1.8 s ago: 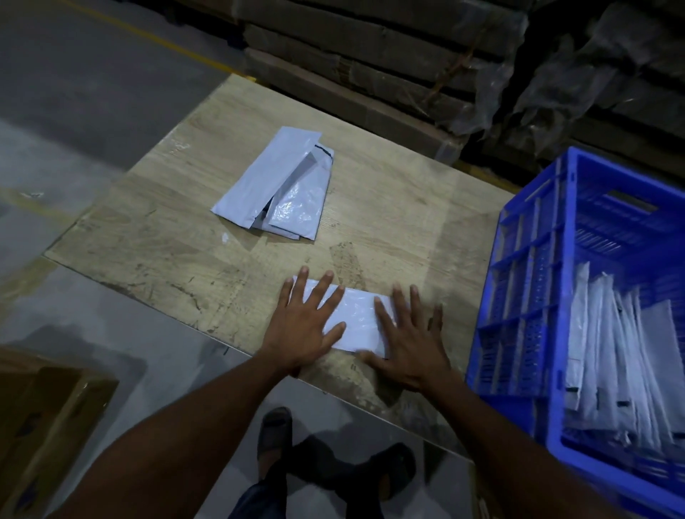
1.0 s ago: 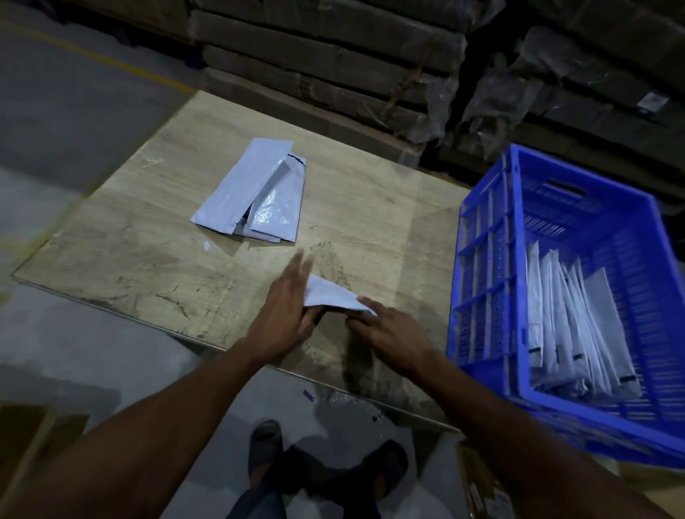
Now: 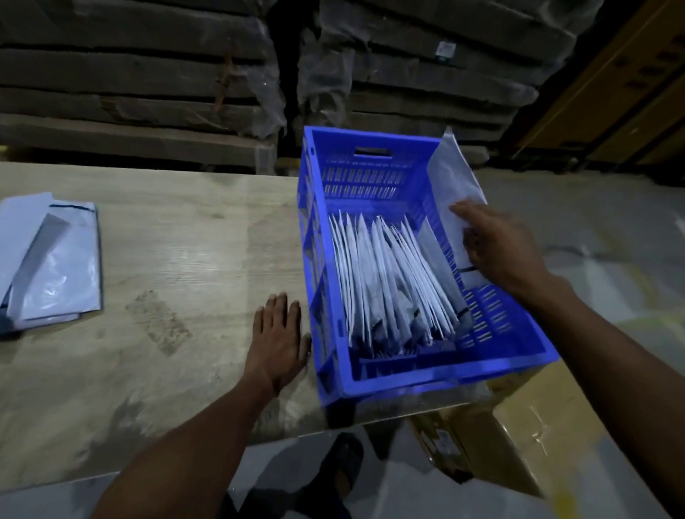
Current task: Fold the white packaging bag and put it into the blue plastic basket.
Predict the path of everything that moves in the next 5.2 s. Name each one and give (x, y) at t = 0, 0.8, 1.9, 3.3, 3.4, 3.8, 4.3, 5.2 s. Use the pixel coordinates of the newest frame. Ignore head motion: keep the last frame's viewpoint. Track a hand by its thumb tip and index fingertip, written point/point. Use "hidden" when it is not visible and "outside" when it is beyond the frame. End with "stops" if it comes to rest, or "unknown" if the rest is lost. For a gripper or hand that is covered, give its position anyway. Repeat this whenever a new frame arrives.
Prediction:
white packaging bag: (458, 209) (445, 264) (431, 262) hidden hidden hidden hidden hidden
white packaging bag: (62, 262) (62, 262) (62, 262) (120, 299) (127, 305) (143, 346) (162, 331) (161, 340)
left hand: (305, 335)/(292, 311) (310, 336)/(292, 305) (150, 364)/(125, 345) (113, 353)/(98, 337) (110, 351)/(95, 339) (90, 361)/(86, 348) (159, 340)/(150, 309) (124, 354)/(120, 328)
right hand: (474, 238)/(456, 208) (454, 285)/(443, 282) (215, 238)/(208, 226) (131, 291)/(110, 278) (139, 299)/(131, 282) (171, 355)/(180, 331) (170, 342)/(170, 312) (179, 353)/(173, 323)

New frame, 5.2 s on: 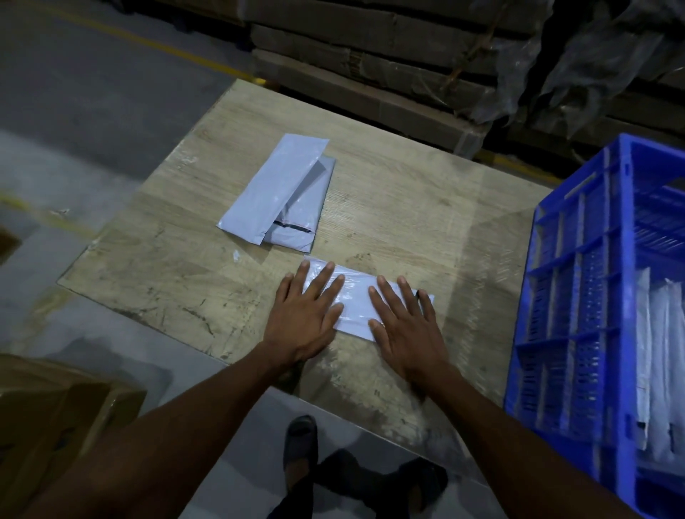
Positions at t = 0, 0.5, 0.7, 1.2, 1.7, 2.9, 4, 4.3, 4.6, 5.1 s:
white packaging bag: (361, 302) (362, 301) (365, 302) (353, 311) (352, 311) (362, 318) (360, 331) (361, 331) (363, 332) (376, 332)
left hand: (339, 303)/(336, 276) (332, 299)/(331, 267) (334, 300)/(332, 265) (323, 315)/(315, 279) (338, 337)/(321, 284) (325, 320)/(310, 279) (336, 331)/(335, 290) (337, 333)/(336, 290) (341, 337)/(335, 289) (317, 354)/(343, 311)
right hand: (375, 323)/(376, 292) (357, 309)/(375, 279) (380, 323)/(403, 289) (365, 334)/(376, 295) (361, 340)/(363, 336) (381, 314)/(385, 293) (383, 328)/(410, 294) (377, 338)/(397, 297) (364, 366)/(367, 353) (366, 403)/(357, 388)

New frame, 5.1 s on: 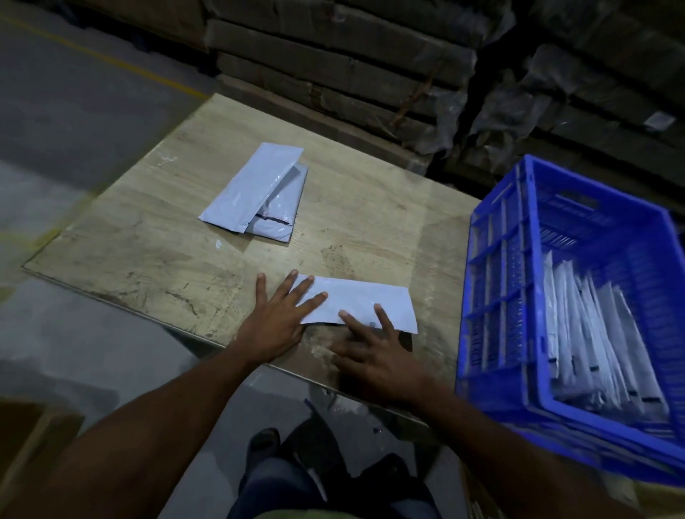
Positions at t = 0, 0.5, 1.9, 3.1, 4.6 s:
white packaging bag: (353, 304) (427, 247) (660, 340) (651, 336) hidden
left hand: (296, 335)/(320, 294) (331, 326)/(323, 285) (450, 340)/(434, 311) (446, 340)/(433, 312) (292, 275)/(264, 245)
right hand: (345, 368)/(336, 357) (449, 268)/(435, 247) (672, 364)/(658, 355) (624, 346)/(623, 322) (290, 234)/(260, 206)

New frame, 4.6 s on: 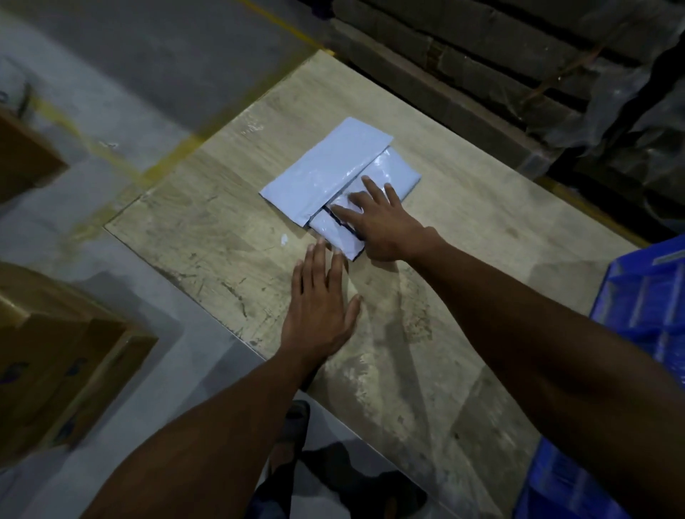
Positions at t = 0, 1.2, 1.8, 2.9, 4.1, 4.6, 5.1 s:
white packaging bag: (366, 203) (406, 326) (418, 333) (405, 326) (408, 328) (408, 327) (409, 315)
left hand: (356, 294)/(332, 252) (394, 317)/(396, 279) (402, 333)/(408, 290) (371, 324)/(375, 286) (387, 331)/(389, 292) (392, 341)/(389, 291) (363, 325)/(379, 294)
right hand: (364, 241)/(337, 202) (408, 321)/(418, 289) (429, 344)/(443, 311) (416, 338)/(422, 305) (417, 342)/(430, 308) (404, 356)/(425, 309) (405, 380)/(394, 344)

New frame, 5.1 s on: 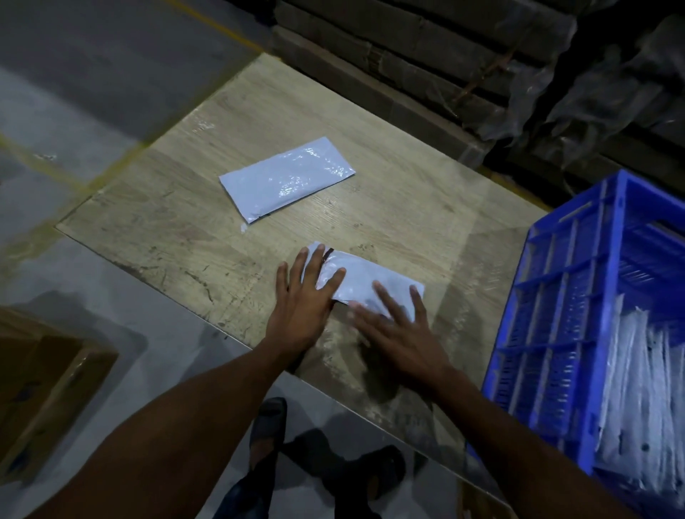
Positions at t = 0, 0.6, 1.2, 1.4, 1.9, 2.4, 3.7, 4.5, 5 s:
white packaging bag: (364, 284) (379, 267) (378, 309) (377, 312) (373, 310) (374, 312) (369, 310) (373, 310) (374, 296)
left hand: (325, 300)/(337, 270) (340, 296)/(326, 251) (343, 301)/(337, 260) (346, 308)/(347, 273) (345, 308)/(346, 273) (379, 313)/(381, 284) (355, 319)/(350, 279) (323, 322)/(350, 287) (345, 313)/(341, 262)
right hand: (365, 339)/(352, 310) (397, 311)/(385, 280) (363, 328)/(360, 291) (356, 317)/(363, 286) (372, 311)/(383, 283) (392, 316)/(399, 288) (373, 313)/(381, 284) (373, 351)/(375, 313) (397, 345)/(389, 335)

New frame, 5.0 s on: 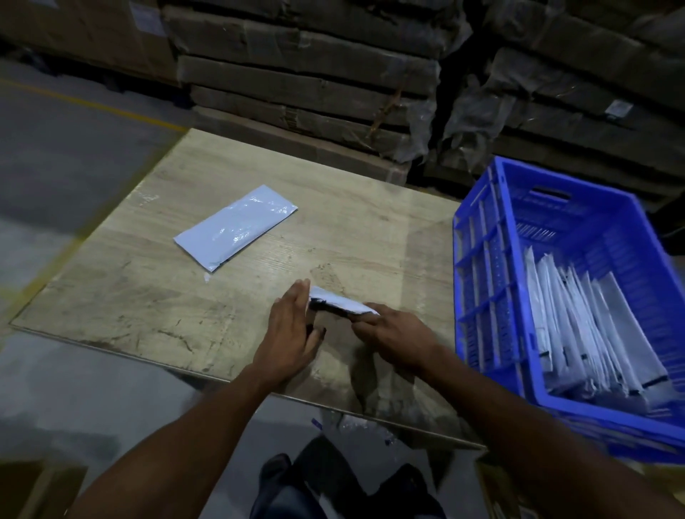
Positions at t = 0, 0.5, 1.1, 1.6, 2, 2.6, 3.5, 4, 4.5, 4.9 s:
white packaging bag: (340, 302) (449, 281) outside outside outside outside (662, 324) (684, 311) hidden hidden
white packaging bag: (236, 228) (236, 228) (236, 228) (236, 228) (236, 228) (236, 228) (236, 228) (236, 228) (236, 228) (254, 238)
left hand: (320, 326)/(304, 281) (325, 331)/(318, 302) (594, 295)/(586, 263) (611, 354)/(602, 309) (656, 361)/(632, 331) (605, 354)/(613, 329) (587, 334)/(571, 296) (518, 243)/(513, 210) (267, 247)/(256, 234) (242, 248)/(223, 230)
right hand: (371, 337)/(363, 333) (451, 288)/(436, 272) outside/(663, 259) outside outside (651, 335)/(650, 330) (590, 338)/(595, 330) (545, 221)/(531, 219) (320, 237)/(323, 237) (279, 247)/(281, 244)

